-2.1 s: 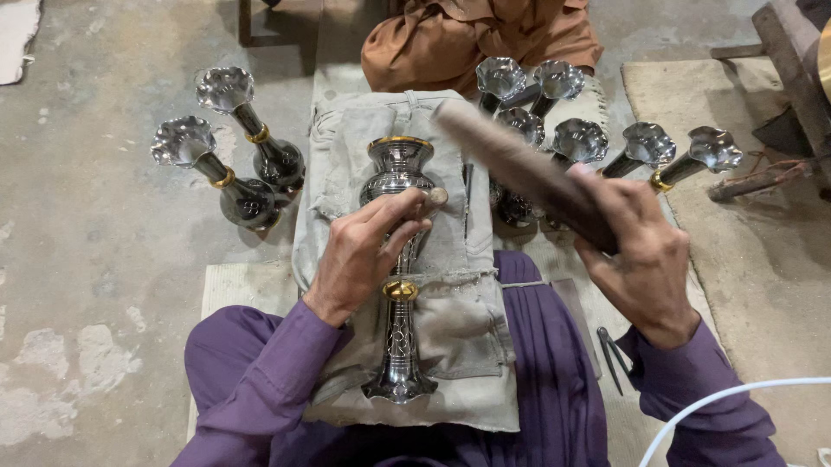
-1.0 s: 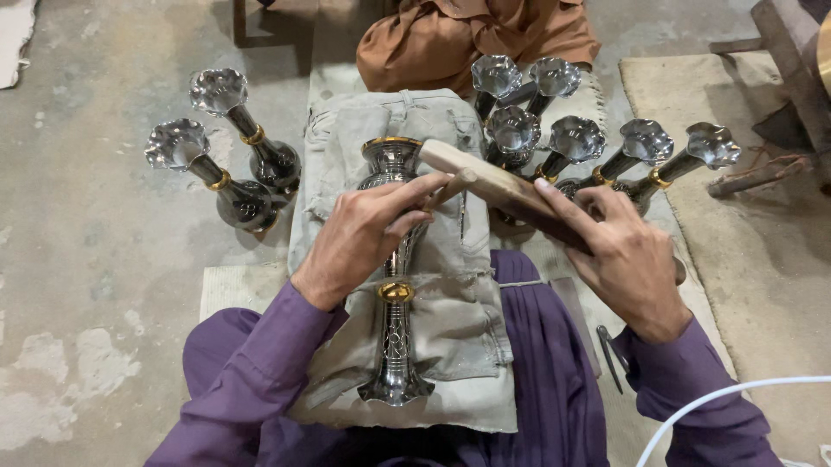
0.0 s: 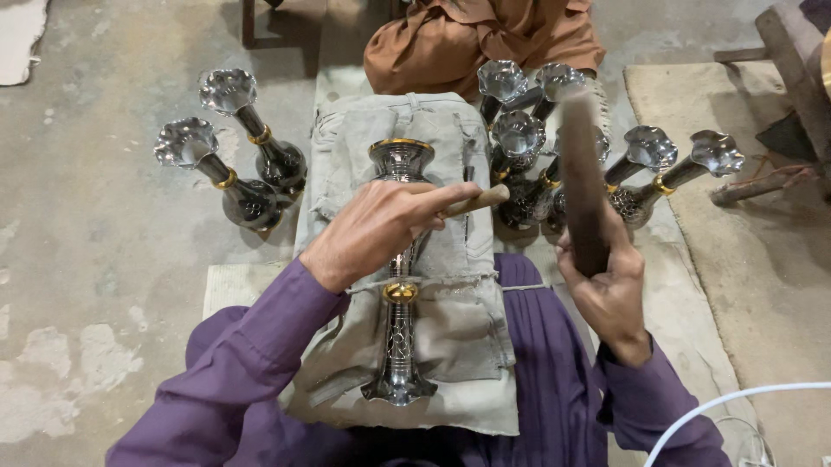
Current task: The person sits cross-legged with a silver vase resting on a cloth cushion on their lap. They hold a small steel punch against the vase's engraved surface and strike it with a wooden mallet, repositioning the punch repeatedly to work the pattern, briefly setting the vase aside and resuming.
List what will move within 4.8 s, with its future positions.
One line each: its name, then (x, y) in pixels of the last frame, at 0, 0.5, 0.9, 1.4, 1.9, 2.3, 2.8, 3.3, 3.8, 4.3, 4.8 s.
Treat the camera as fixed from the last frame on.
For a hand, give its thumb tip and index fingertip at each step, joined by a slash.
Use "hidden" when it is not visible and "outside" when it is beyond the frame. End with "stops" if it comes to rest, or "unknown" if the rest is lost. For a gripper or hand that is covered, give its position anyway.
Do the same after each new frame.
wooden mallet stick: (582, 188) (569, 210) (539, 225) (590, 215) (618, 222) (582, 198) (598, 193) (542, 208) (560, 176) (539, 179) (548, 169)
small engraving punch: (473, 202) (478, 207) (481, 214) (486, 215) (487, 212) (474, 196) (451, 193) (421, 193) (427, 198) (442, 179) (459, 187)
left hand: (436, 218)/(476, 184) (437, 225)/(480, 190) (446, 222)/(478, 197) (446, 218)/(488, 196) (438, 213)/(486, 192) (436, 219)/(466, 181) (431, 220)/(443, 178) (420, 216)/(412, 173) (421, 220)/(417, 181) (432, 211)/(433, 160) (440, 218)/(460, 166)
right hand: (564, 250)/(586, 194) (563, 256)/(590, 212) (545, 280)/(558, 227) (551, 265)/(593, 224) (559, 258)/(602, 225) (581, 238)/(616, 183) (597, 227)/(634, 168) (578, 238)/(552, 182) (603, 214)/(615, 145) (579, 223)/(563, 158) (587, 206)/(594, 150)

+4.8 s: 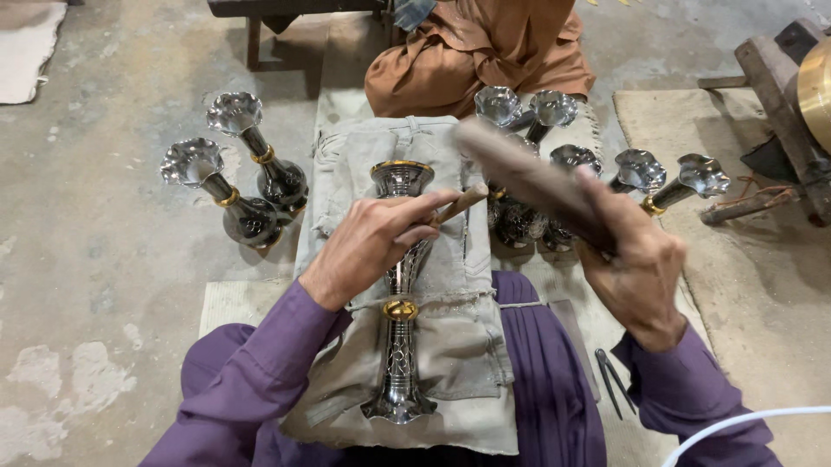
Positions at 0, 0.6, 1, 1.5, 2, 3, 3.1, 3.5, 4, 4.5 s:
wooden mallet stick: (543, 189) (647, 209) (518, 261) (609, 220) (576, 209) (538, 159) (508, 177) (526, 150) (519, 135) (503, 124)
small engraving punch: (457, 206) (475, 217) (477, 207) (483, 218) (465, 200) (406, 203) (405, 210) (421, 196) (415, 178) (425, 174)
left hand: (438, 236)/(458, 187) (426, 232)/(477, 198) (441, 233)/(477, 189) (439, 223)/(479, 200) (435, 231)/(458, 184) (414, 226)/(395, 187) (415, 224)/(394, 184) (419, 222)/(411, 182) (421, 214)/(404, 165) (428, 212)/(416, 163)
right hand: (581, 225)/(587, 172) (584, 245)/(623, 216) (547, 297)/(531, 244) (565, 257)/(587, 230) (569, 244)/(573, 189) (591, 198)/(602, 130) (583, 196)/(568, 147) (584, 180)/(582, 122) (598, 174)/(575, 107) (575, 150)/(548, 92)

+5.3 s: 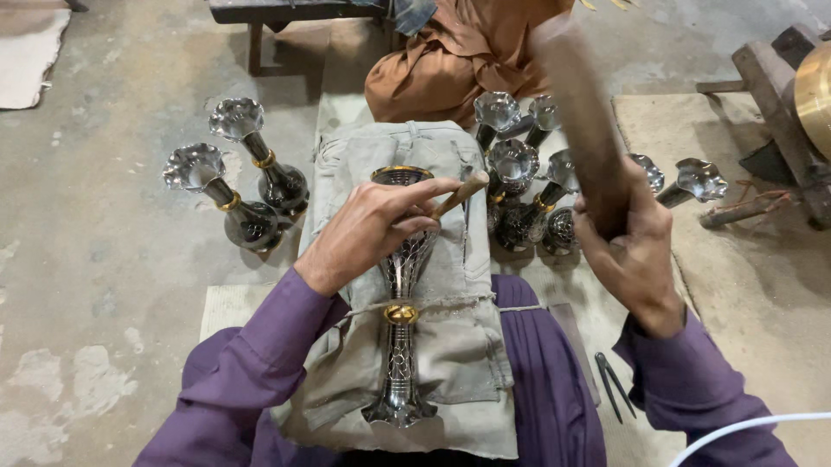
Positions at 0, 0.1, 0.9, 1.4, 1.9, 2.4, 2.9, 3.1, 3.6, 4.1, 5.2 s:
wooden mallet stick: (587, 136) (538, 182) (557, 218) (553, 254) (604, 204) (581, 122) (534, 107) (516, 145) (531, 183) (503, 114) (550, 158)
small engraving punch: (460, 196) (462, 196) (478, 213) (485, 234) (474, 203) (440, 183) (419, 189) (419, 194) (387, 171) (388, 174) (445, 172)
left hand: (430, 226)/(457, 177) (437, 228)/(462, 180) (437, 228)/(482, 197) (443, 234)/(488, 218) (438, 228)/(472, 186) (428, 223)/(431, 172) (415, 222)/(409, 177) (417, 226)/(409, 180) (408, 207)/(387, 163) (413, 204)/(385, 168) (428, 213)/(440, 155)
right hand: (581, 205)/(596, 150) (575, 230)/(567, 177) (549, 282)/(572, 232) (540, 288)/(575, 253) (574, 246)/(604, 204) (597, 192)/(626, 114) (578, 171)/(557, 107) (587, 167)/(557, 120) (584, 218)/(540, 157) (556, 137)/(511, 82) (591, 214)/(578, 143)

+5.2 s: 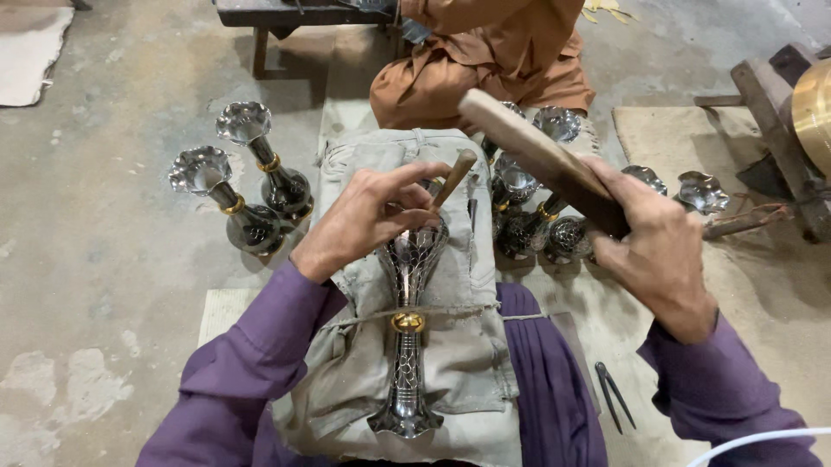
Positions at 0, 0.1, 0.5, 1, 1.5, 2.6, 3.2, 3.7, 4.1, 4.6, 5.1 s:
wooden mallet stick: (556, 169) (547, 182) (597, 203) (614, 244) (620, 180) (511, 140) (510, 132) (488, 124) (502, 111) (532, 128) (545, 231)
small engraving punch: (452, 180) (460, 186) (474, 207) (486, 231) (468, 198) (413, 186) (399, 196) (381, 183) (382, 185) (403, 181) (458, 199)
left hand: (434, 221)/(447, 163) (433, 223)/(457, 172) (438, 230)/(478, 191) (445, 234)/(487, 211) (437, 229)/(466, 183) (422, 222)/(408, 177) (416, 227)/(393, 185) (406, 215)/(375, 172) (408, 216)/(374, 177) (419, 215)/(397, 168) (431, 230)/(464, 181)
right hand: (596, 224)/(585, 154) (571, 246)/(576, 175) (579, 261)/(606, 215) (582, 261)/(621, 237) (582, 234)/(610, 198) (563, 180)/(514, 105) (558, 163)/(516, 101) (551, 160)/(493, 83) (540, 116)/(476, 70) (589, 159)/(534, 91) (570, 259)/(551, 203)

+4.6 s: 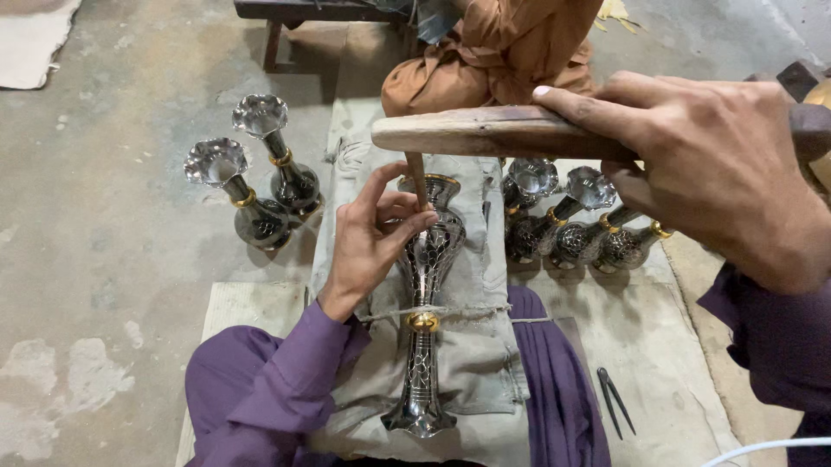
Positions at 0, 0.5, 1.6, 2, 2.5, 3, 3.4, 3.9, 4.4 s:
wooden mallet stick: (552, 132) (556, 235) (610, 186) (541, 148) (530, 120) (486, 83) (485, 87) (480, 96) (499, 90)
small engraving punch: (418, 180) (474, 201) (469, 198) (448, 181) (410, 181) (386, 195) (374, 196) (376, 195) (389, 186)
left hand: (432, 215)/(412, 167) (445, 230)/(480, 183) (440, 229)/(461, 182) (436, 221)/(447, 170) (421, 221)/(405, 176) (418, 223)/(387, 187) (408, 217)/(371, 185) (410, 219)/(375, 188) (413, 223)/(384, 176)
right hand: (607, 166)/(556, 95) (579, 264)/(564, 208) (614, 223)/(648, 166) (612, 170)/(582, 119) (574, 128)/(506, 82) (558, 110)/(497, 45) (525, 88)/(467, 44) (524, 87)/(446, 60) (555, 87)/(498, 45)

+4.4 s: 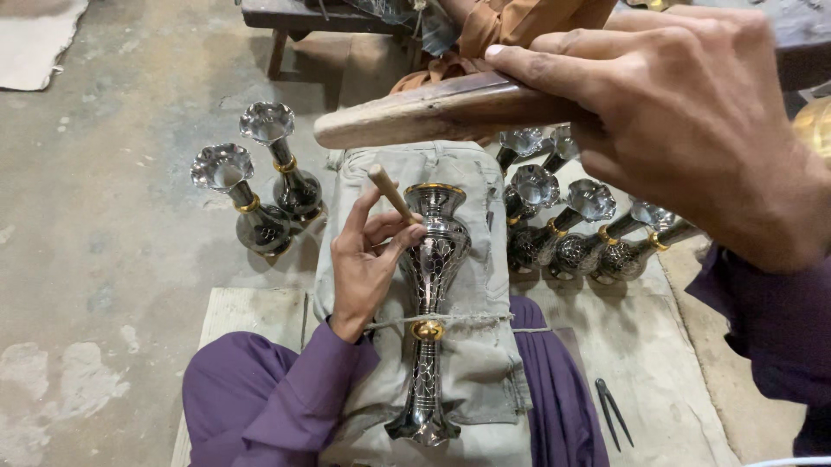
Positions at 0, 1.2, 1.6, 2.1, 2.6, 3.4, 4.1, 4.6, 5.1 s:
wooden mallet stick: (506, 104) (571, 182) (553, 239) (576, 225) (581, 206) (584, 207) (578, 344) hidden hidden
small engraving punch: (392, 195) (441, 200) (481, 196) (485, 205) (468, 189) (483, 199) (383, 206) (381, 301) (387, 315)
left hand: (415, 232)/(388, 184) (427, 233)/(440, 180) (455, 233)/(482, 181) (455, 240)/(487, 192) (456, 231)/(464, 178) (456, 232)/(485, 182) (391, 250)/(382, 195) (394, 305)/(395, 294) (410, 319)/(407, 299)
right hand: (561, 102)/(507, 60) (609, 213)/(581, 148) (578, 290)/(569, 222) (595, 275)/(607, 215) (606, 263)/(605, 194) (613, 262)/(618, 196) (569, 371)/(581, 332) (547, 335)/(541, 310) (534, 319)/(524, 293)

